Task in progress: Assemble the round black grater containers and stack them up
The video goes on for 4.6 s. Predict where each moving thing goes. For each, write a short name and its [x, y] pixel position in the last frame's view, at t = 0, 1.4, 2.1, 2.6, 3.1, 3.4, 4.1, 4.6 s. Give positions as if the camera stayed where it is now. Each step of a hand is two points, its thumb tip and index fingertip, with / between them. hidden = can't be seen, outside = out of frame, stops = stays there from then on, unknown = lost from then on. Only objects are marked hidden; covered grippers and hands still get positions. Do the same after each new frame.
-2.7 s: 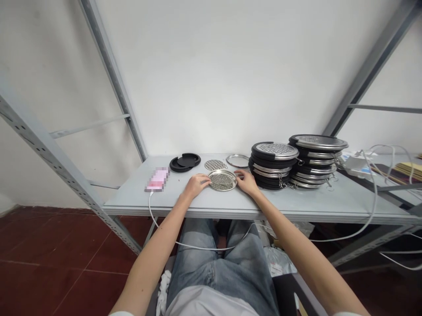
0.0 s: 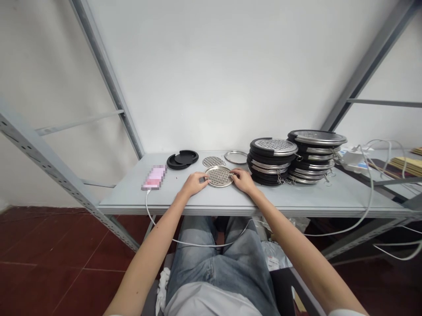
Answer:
left hand: [209, 181]/[210, 179] [215, 187]/[210, 177] [210, 179]/[210, 179] [207, 178]/[205, 174] [213, 184]/[207, 181] [216, 189]/[208, 181] stops
right hand: [233, 175]/[228, 174] [221, 190]/[217, 185] [226, 179]/[225, 178] [227, 172]/[224, 171] [229, 177]/[226, 174] [229, 177]/[226, 174] [227, 175]/[223, 177] [224, 172]/[225, 179]

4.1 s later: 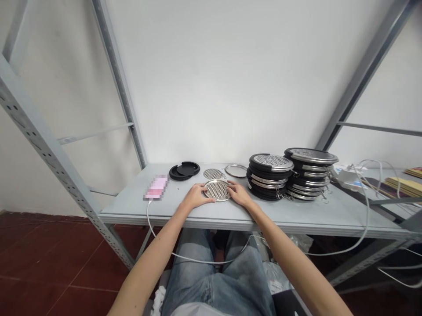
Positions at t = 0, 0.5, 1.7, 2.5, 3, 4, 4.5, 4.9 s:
plain round metal tray: [236, 170] [236, 170] [236, 170] [236, 170] [237, 171] [227, 167] [227, 166] [227, 169]
left hand: [216, 203]/[209, 193] [215, 202]/[210, 193] [214, 201]/[209, 184] [210, 193]/[208, 183] [207, 192]/[206, 184] stops
right hand: [228, 188]/[224, 190] [225, 185]/[225, 192] [230, 185]/[228, 185] [231, 184]/[229, 180] [233, 180]/[232, 176] [229, 177]/[225, 176] [228, 171]/[224, 171] [225, 176]/[222, 177]

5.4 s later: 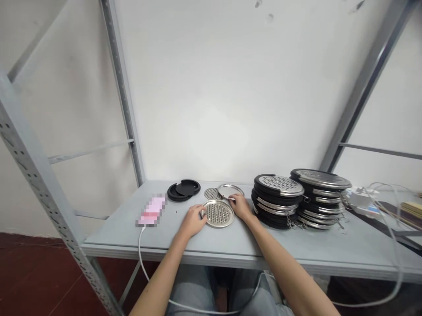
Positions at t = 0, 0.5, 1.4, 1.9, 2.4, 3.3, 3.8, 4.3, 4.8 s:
round metal tray with mesh insert: [218, 213] [218, 214] [218, 214] [217, 215] [218, 215] [219, 220] [217, 225] [217, 223] [216, 221]
perforated metal grater lid: hidden hidden [252, 186] [245, 190] [244, 191] [218, 200] [217, 203] [218, 202] [216, 212]
plain round metal tray: [231, 191] [229, 192] [222, 194] stops
left hand: [205, 216]/[207, 211] [205, 216]/[208, 211] [206, 216]/[208, 212] [206, 216]/[208, 212] [206, 216]/[208, 212] [212, 222]/[200, 194] [212, 218]/[203, 195] [213, 216]/[206, 200] [213, 227]/[202, 202]
right hand: [231, 200]/[228, 199] [232, 190]/[238, 188] [237, 187]/[246, 189] [235, 196]/[234, 194] [236, 192]/[234, 193] [233, 193]/[233, 196] [234, 199]/[231, 197] [232, 204]/[229, 202] [230, 208]/[228, 210]

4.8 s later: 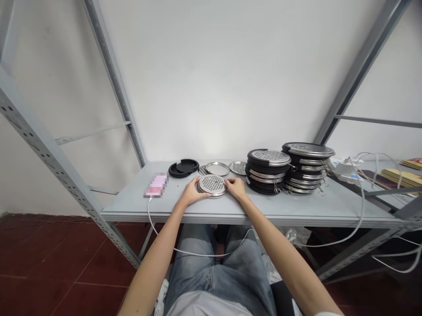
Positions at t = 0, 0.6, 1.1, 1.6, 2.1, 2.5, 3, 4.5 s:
left hand: [210, 195]/[200, 176] [210, 197]/[204, 180] [211, 195]/[206, 183] [208, 191]/[207, 181] [209, 190]/[207, 182] [218, 185]/[214, 176] [218, 186]/[214, 179] [213, 192]/[207, 178]
right hand: [225, 180]/[224, 182] [226, 181]/[223, 184] [228, 180]/[225, 180] [226, 181]/[221, 177] [225, 182]/[221, 179] [221, 181]/[217, 176] [219, 184]/[214, 179] [218, 189]/[219, 177]

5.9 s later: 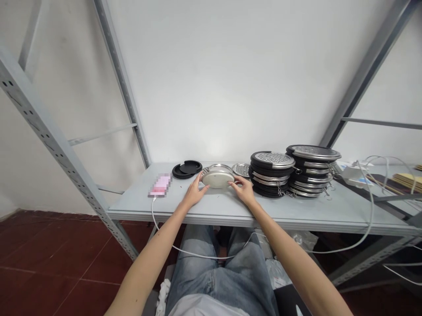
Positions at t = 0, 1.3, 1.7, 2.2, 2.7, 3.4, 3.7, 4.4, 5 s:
perforated metal grater lid: [218, 179] [217, 184] [219, 185] [221, 184] [221, 183] [225, 184] [233, 179] [229, 181] [226, 182]
round black holder: [191, 167] [191, 167] [191, 167] [191, 167] [192, 165] [204, 161] [219, 174] [221, 184] [200, 181]
left hand: [208, 185]/[204, 172] [214, 194]/[212, 186] [213, 195]/[213, 186] [191, 177]/[186, 170] [205, 174]/[202, 168] [199, 170]/[202, 168] [203, 183]/[208, 182] [221, 195]/[222, 184] [196, 189]/[197, 182]
right hand: [229, 182]/[230, 178] [221, 197]/[220, 187] [225, 185]/[224, 181] [231, 184]/[228, 183] [229, 185]/[227, 182] [237, 185]/[231, 183] [231, 184]/[236, 166] [226, 188]/[223, 181] [227, 186]/[227, 182]

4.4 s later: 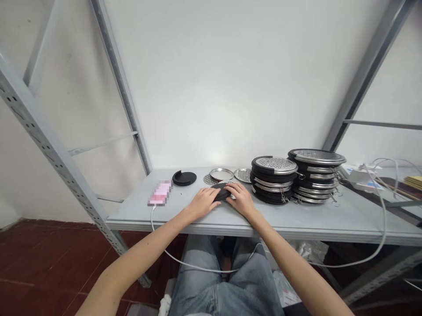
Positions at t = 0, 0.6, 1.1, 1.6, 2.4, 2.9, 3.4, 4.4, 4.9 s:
perforated metal grater lid: [230, 188] [227, 190] [227, 190] [228, 189] [230, 191] [232, 190] [213, 193] [209, 194] [210, 194]
round black holder: [222, 191] [199, 189] [201, 194] [205, 193] [204, 195] [203, 194] [202, 199] stops
left hand: [222, 204]/[223, 191] [195, 197]/[197, 190] [197, 204]/[198, 194] [194, 195]/[201, 191] [193, 195]/[202, 193] [192, 195]/[201, 193] [199, 193]/[198, 182] [207, 206]/[204, 191] [207, 206]/[204, 191]
right hand: [227, 196]/[223, 188] [228, 193]/[228, 189] [232, 190]/[231, 187] [231, 191]/[237, 182] [237, 188]/[239, 182] [243, 185]/[244, 180] [223, 187]/[221, 182] [218, 189]/[217, 184] [219, 189]/[217, 185]

